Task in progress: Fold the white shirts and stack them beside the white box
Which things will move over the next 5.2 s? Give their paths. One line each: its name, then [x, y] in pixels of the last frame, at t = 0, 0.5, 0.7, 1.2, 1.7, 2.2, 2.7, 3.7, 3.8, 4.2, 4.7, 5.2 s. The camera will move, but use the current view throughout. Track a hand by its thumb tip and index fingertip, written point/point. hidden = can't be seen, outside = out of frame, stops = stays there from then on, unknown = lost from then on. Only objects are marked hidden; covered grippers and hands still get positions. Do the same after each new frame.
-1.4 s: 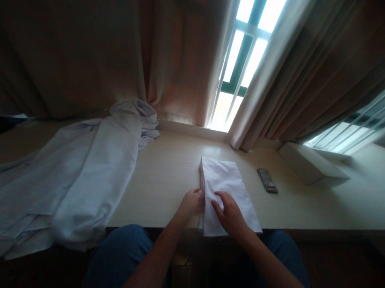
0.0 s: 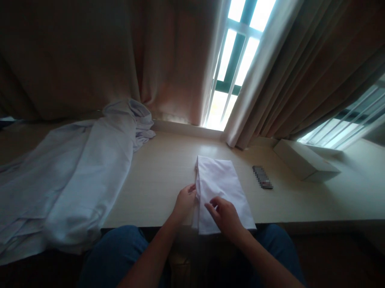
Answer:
folded white shirt: [222, 194] [220, 193] [221, 192] [215, 194] [212, 199] [220, 196] [222, 199] [224, 191] [223, 190] [220, 187] [218, 186] [217, 201]
left hand: [197, 190]/[199, 186] [203, 191]/[201, 192] [202, 191]/[202, 192] [198, 191]/[193, 188] [193, 194]/[191, 190] [187, 226]/[205, 210] [203, 219]/[208, 214] [206, 213]/[212, 190] [208, 211]/[213, 192] [207, 182]/[208, 179] [205, 173]/[207, 176] [203, 219]/[209, 200]
right hand: [206, 208]/[208, 205] [203, 191]/[203, 195] [200, 192]/[199, 195] [219, 214]/[214, 201] [243, 228]/[232, 219] [245, 212]/[242, 211] [251, 204]/[244, 202] [247, 185]/[240, 182] [247, 183]/[240, 179] [239, 176]/[232, 177] [234, 178]/[230, 178] [236, 186]/[232, 187]

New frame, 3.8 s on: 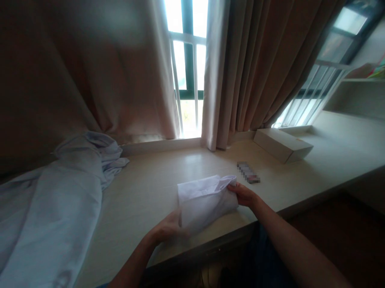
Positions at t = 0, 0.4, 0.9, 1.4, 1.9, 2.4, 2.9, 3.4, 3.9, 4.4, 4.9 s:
folded white shirt: [206, 204] [204, 201] [203, 200] [203, 218] [203, 212] [203, 206] [203, 207] [204, 207] [202, 207] [202, 208] [199, 210]
left hand: [191, 235]/[197, 209] [186, 202]/[188, 196] [184, 191]/[190, 192] [186, 247]/[194, 220] [185, 212]/[188, 203] [180, 204]/[190, 208] [187, 212]/[188, 209] [185, 214]/[185, 216] unknown
right hand: [228, 188]/[222, 185] [221, 182]/[216, 185] [217, 185]/[215, 186] [221, 193]/[218, 195] [189, 203]/[184, 194] [184, 192]/[186, 192] [185, 193]/[186, 192] [188, 186]/[188, 189] [181, 193]/[184, 193] [224, 190]/[228, 198] [220, 194]/[223, 200]

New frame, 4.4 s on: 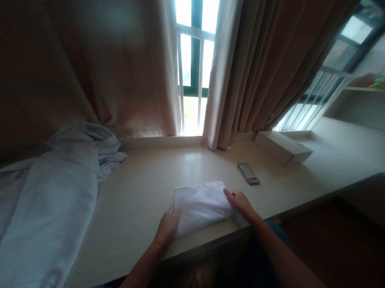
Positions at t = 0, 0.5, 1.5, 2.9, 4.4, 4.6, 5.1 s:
folded white shirt: [202, 207] [200, 209] [200, 205] [195, 209] [194, 202] stops
left hand: [182, 208]/[184, 212] [178, 210]/[180, 218] [202, 202]/[194, 190] [198, 204]/[188, 191] [195, 198]/[186, 186] [195, 200]/[186, 188] [192, 199]/[186, 188]
right hand: [225, 191]/[229, 198] [222, 194]/[224, 201] [217, 184]/[218, 188] [201, 194]/[211, 183] [198, 190]/[208, 179] [197, 192]/[206, 180] [204, 203]/[203, 191]

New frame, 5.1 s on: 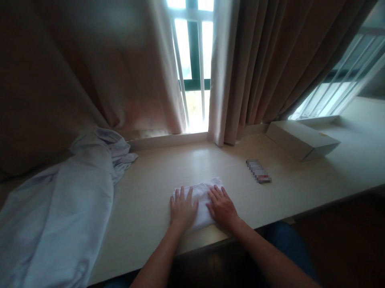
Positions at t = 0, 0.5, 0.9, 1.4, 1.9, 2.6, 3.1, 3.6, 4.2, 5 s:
folded white shirt: [200, 205] [206, 222] [207, 227] [208, 218] [207, 216] [205, 209] [205, 207] [206, 206] stops
left hand: [197, 200]/[191, 188] [199, 239]/[199, 223] [178, 245]/[179, 231] [179, 207]/[179, 208] [188, 206]/[185, 207] [203, 213]/[199, 196] [207, 208]/[200, 193] [207, 205]/[199, 191] [206, 211]/[197, 194] [207, 210]/[197, 194]
right hand: [208, 205]/[208, 192] [237, 238]/[223, 226] [235, 219]/[234, 214] [225, 191]/[228, 188] [229, 198]/[229, 192] [210, 204]/[213, 188] [212, 203]/[215, 187] [211, 203]/[215, 187] [221, 181]/[225, 183] [230, 210]/[228, 206]

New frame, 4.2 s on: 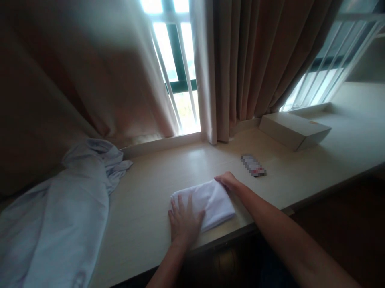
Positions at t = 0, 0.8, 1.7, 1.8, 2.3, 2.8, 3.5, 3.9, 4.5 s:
left hand: [201, 211]/[190, 195] [202, 210]/[190, 195] [224, 216]/[220, 194] [222, 214]/[220, 193] [209, 207]/[207, 191] [186, 208]/[176, 196] [186, 208]/[175, 196] [200, 222]/[198, 202] [201, 226]/[198, 203]
right hand: [215, 179]/[219, 181] [223, 207]/[222, 203] [227, 197]/[227, 184] [214, 199]/[217, 184] [210, 201]/[213, 187] [195, 205]/[198, 189] [212, 193]/[216, 179] [211, 194]/[214, 180] [190, 216]/[190, 200]

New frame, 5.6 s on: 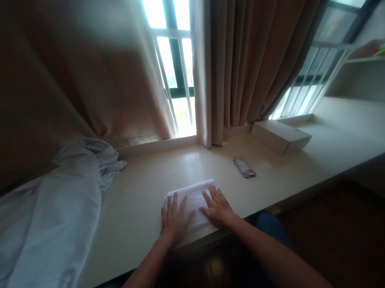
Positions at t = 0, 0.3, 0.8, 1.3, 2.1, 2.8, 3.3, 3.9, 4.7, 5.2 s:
folded white shirt: [194, 208] [194, 208] [193, 209] [192, 207] [193, 206] [202, 201] [214, 172] [206, 173] [228, 157] [238, 148]
left hand: [192, 212]/[187, 198] [192, 212]/[185, 198] [174, 195]/[168, 193] [173, 192]/[169, 192] unknown

